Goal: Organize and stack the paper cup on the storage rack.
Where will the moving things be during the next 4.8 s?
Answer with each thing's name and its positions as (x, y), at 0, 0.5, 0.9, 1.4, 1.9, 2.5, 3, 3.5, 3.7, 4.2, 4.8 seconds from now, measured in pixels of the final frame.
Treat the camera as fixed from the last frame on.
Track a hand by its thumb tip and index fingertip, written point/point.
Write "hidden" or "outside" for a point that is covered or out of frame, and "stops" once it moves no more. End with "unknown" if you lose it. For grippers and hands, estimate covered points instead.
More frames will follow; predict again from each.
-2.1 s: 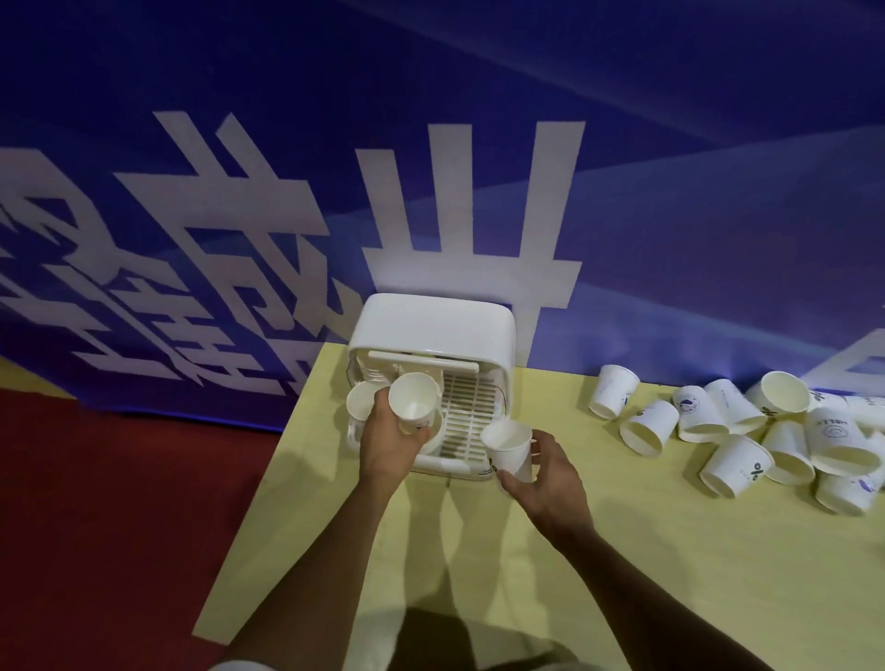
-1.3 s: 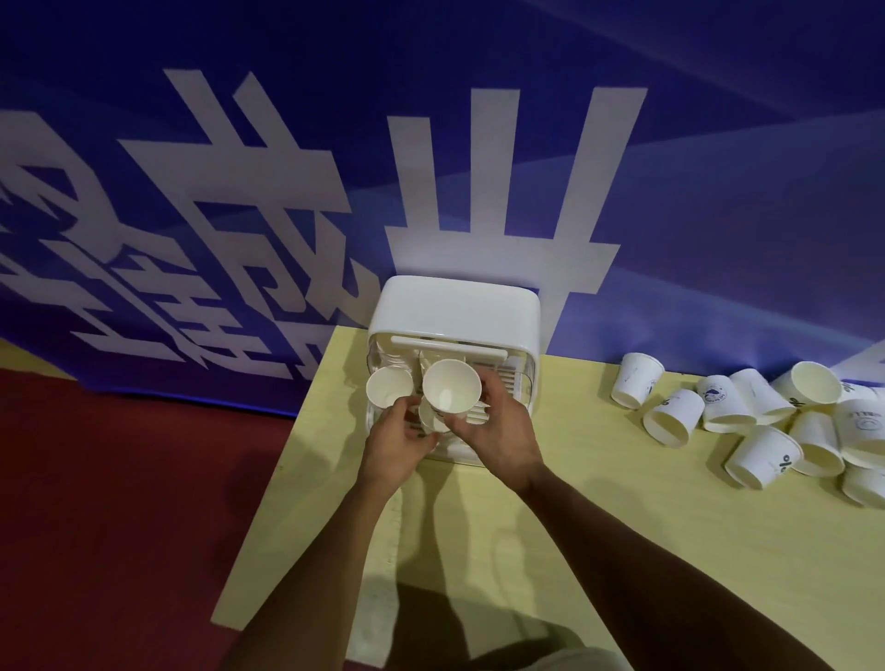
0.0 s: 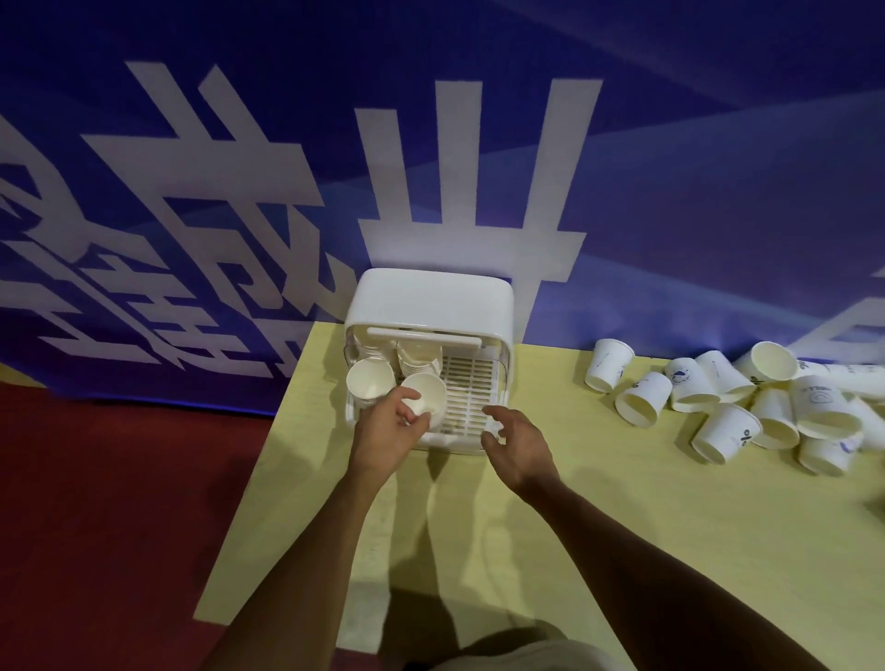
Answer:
white paper cup with blue logo: (608, 365) (608, 365) (608, 365) (608, 365) (612, 363) (577, 384) (487, 401) (480, 396) (480, 400) (480, 408) hidden
white paper cup with black print: (643, 398) (643, 398) (643, 398) (643, 398) (648, 395) (619, 393) (556, 418) (555, 425) (552, 431) (536, 428) (533, 430)
left hand: (429, 417)/(420, 400) (539, 426)/(532, 415) (603, 407)/(591, 394) (612, 381)/(586, 358) (618, 376)/(589, 359) (595, 410)/(568, 378) (511, 430)/(475, 393) (493, 423)/(464, 378) (493, 424)/(462, 380) (496, 432)/(465, 392) (536, 459)/(529, 402)
right hand: (486, 433)/(485, 409) (605, 447)/(603, 422) (656, 426)/(659, 408) (645, 382)/(667, 402) (644, 389)/(654, 410) (622, 406)/(629, 403) (557, 443)/(574, 422) (557, 450)/(577, 429) (553, 455)/(571, 436) (544, 438)/(562, 418) (527, 430)/(542, 401)

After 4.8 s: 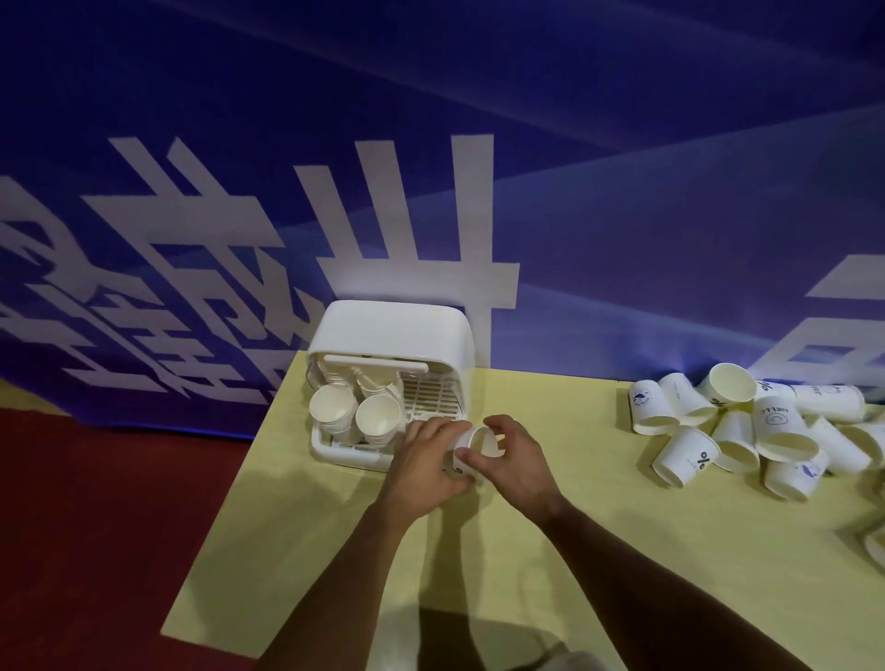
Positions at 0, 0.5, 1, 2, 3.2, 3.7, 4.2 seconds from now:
white paper cup with black print: (473, 451) (433, 414) (429, 427) (442, 426) (442, 426) hidden hidden
white paper cup with percent sign: (684, 457) (684, 457) (684, 457) (684, 457) (654, 450) (548, 453) (517, 454)
white paper cup with blue logo: (651, 407) (651, 407) (651, 407) (651, 407) (604, 416) (473, 416) (434, 416)
left hand: (472, 479)/(469, 424) (447, 434)/(415, 401) (439, 442)/(420, 409) (625, 442)/(621, 415) (615, 432)/(597, 393) (492, 439)/(462, 407) (448, 437)/(418, 406)
right hand: (458, 450)/(483, 422) (504, 470)/(518, 462) (512, 486)/(526, 476) (692, 462)/(716, 472) (648, 442)/(678, 438) (540, 470)/(575, 434) (502, 472)/(551, 430)

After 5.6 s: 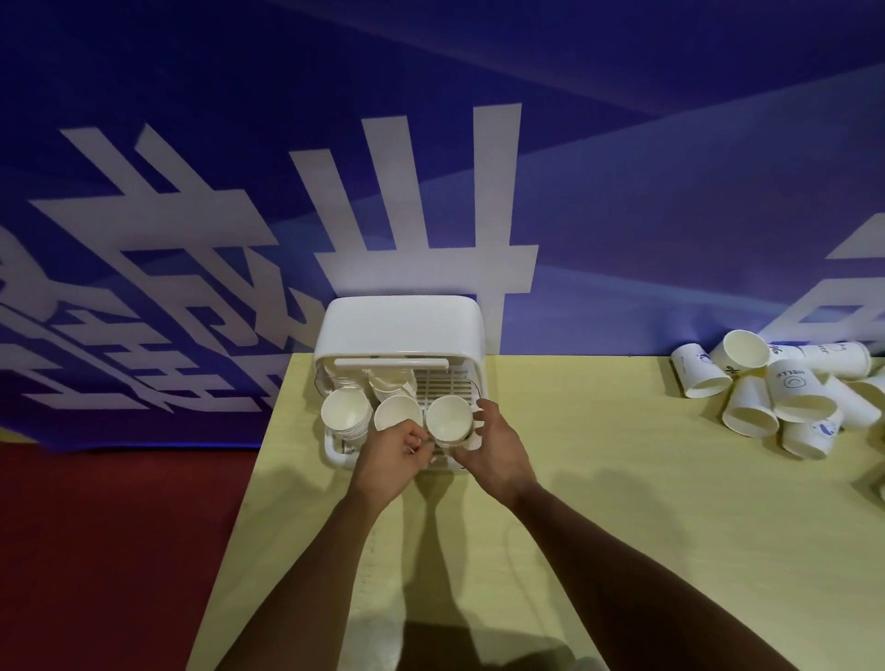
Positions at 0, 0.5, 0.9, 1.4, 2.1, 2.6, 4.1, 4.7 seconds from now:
white paper cup with blue logo: (700, 371) (700, 371) (700, 371) (700, 371) (692, 379) (638, 394) (451, 426) hidden
white HELLO paper cup: (798, 390) (798, 390) (798, 390) (798, 390) (793, 388) (710, 406) (543, 432) (509, 435)
left hand: (429, 448)/(425, 445) (539, 447)/(529, 444) (652, 439)/(644, 427) (694, 405)/(704, 379) (694, 396)/(706, 366) (656, 414)/(634, 376) (459, 450)/(426, 403) (499, 466)/(510, 407)
right hand: (447, 446)/(473, 405) (560, 445)/(582, 418) (703, 445)/(727, 428) (797, 401)/(858, 408) (788, 391)/(821, 397) (711, 422)/(741, 409) (541, 452)/(568, 418) (496, 452)/(519, 410)

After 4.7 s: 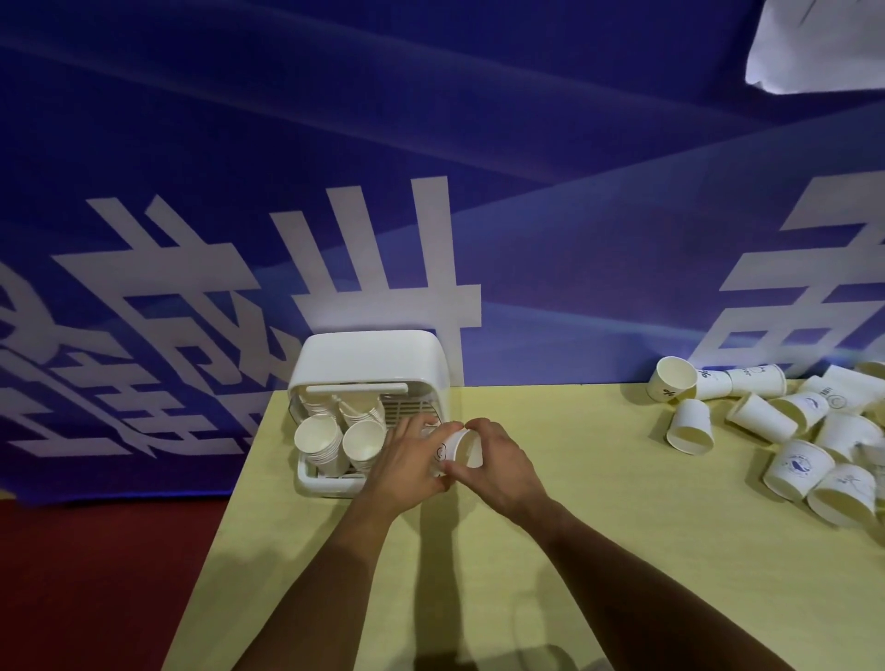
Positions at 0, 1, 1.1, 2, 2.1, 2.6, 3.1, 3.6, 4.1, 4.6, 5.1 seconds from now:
white HELLO paper cup: (459, 448) (417, 435) (415, 436) (415, 444) (415, 444) (415, 444) (415, 444) (415, 444) (415, 444) hidden hidden
white paper cup with blue logo: (798, 469) (798, 469) (798, 469) (798, 469) (798, 469) (798, 469) (795, 459) (779, 447) (620, 432) (436, 422) (404, 430)
white paper cup with animal drawing: (843, 494) (843, 494) (843, 494) (843, 494) (843, 494) (843, 494) (832, 486) (824, 471) (658, 442) (512, 432) (487, 457)
left hand: (449, 476)/(459, 422) (422, 456)/(399, 426) (422, 459)/(399, 426) (574, 484)/(557, 469) (618, 483)/(595, 467) (778, 488)/(749, 469) (806, 475)/(765, 446) (793, 457)/(741, 424) (634, 445)/(586, 397) (455, 440)/(421, 408) (421, 454)/(388, 419)
right hand: (442, 459)/(466, 424) (473, 499)/(489, 467) (472, 498)/(486, 467) (625, 494)/(631, 461) (677, 494)/(682, 463) (852, 492)/outside (844, 475)/(829, 505) (830, 474)/(847, 486) (660, 452)/(677, 451) (509, 445)/(530, 425) (479, 472)/(508, 438)

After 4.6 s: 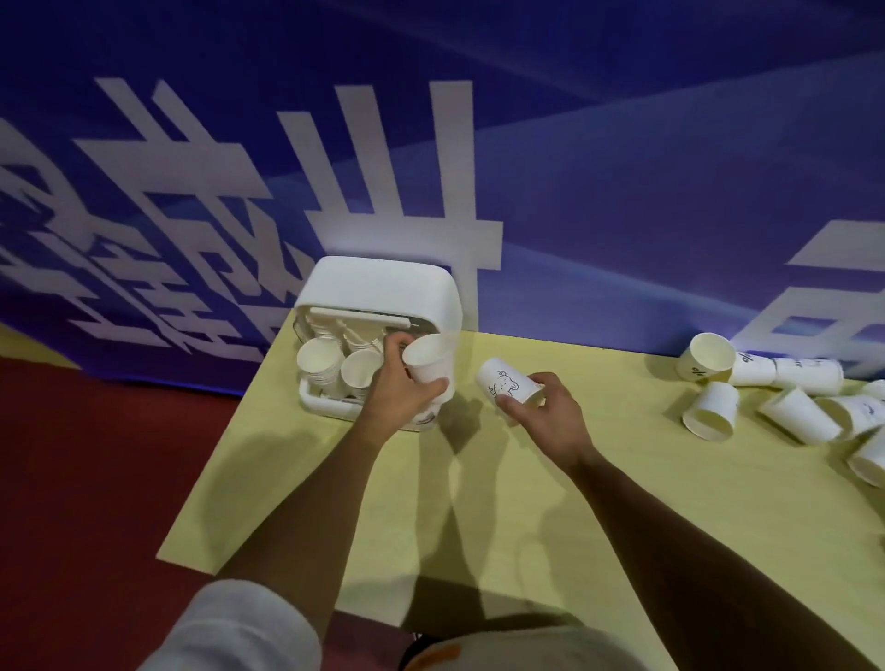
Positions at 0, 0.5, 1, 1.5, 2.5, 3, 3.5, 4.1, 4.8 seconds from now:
white paper cup with blue logo: (429, 362) (399, 366) hidden hidden hidden hidden hidden hidden hidden
white paper cup with animal drawing: (509, 385) (479, 405) (467, 386) (417, 356) (416, 380) (402, 378) stops
left hand: (446, 383)/(416, 346) (413, 391)/(384, 352) (446, 419)/(459, 365) (428, 381)/(399, 340) (419, 399)/(403, 365) (445, 400)/(440, 368) (590, 458)/(579, 439) outside/(860, 558) outside
right hand: (499, 398)/(529, 380) (466, 418)/(504, 390) (452, 397)/(495, 363) (466, 399)/(491, 380) (489, 465)/(506, 437) (492, 477)/(511, 448) (640, 508)/(657, 481) outside outside

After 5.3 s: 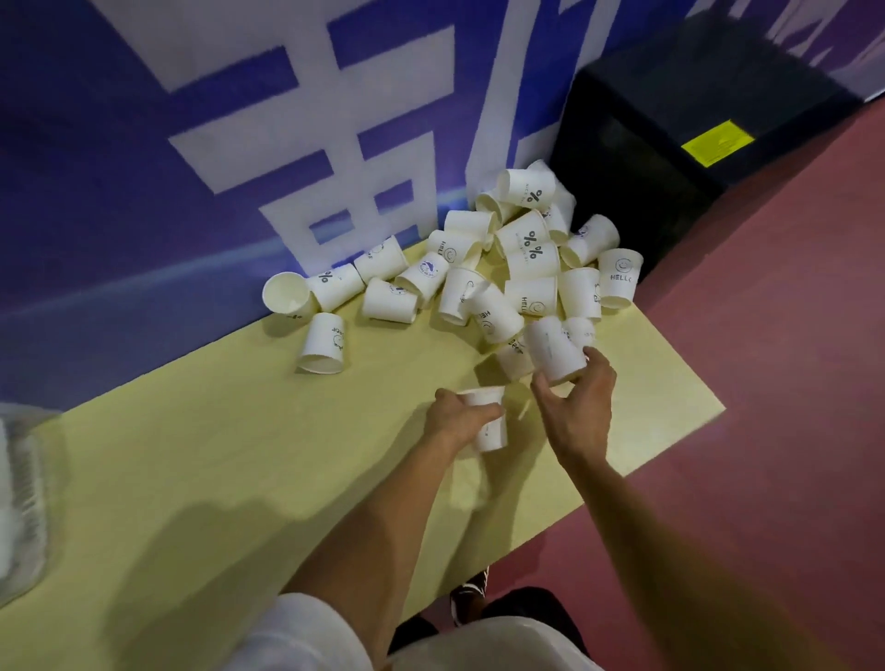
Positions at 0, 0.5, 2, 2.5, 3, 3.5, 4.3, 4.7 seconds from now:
white paper cup with dark mark: (484, 418) (272, 459) outside hidden hidden hidden hidden hidden
white paper cup: (555, 350) (329, 408) outside outside outside outside outside outside
left hand: (504, 405)/(467, 404) (282, 444)/(262, 446) outside outside outside outside outside outside
right hand: (537, 372)/(584, 349) (317, 433)/(348, 382) outside outside outside outside outside outside

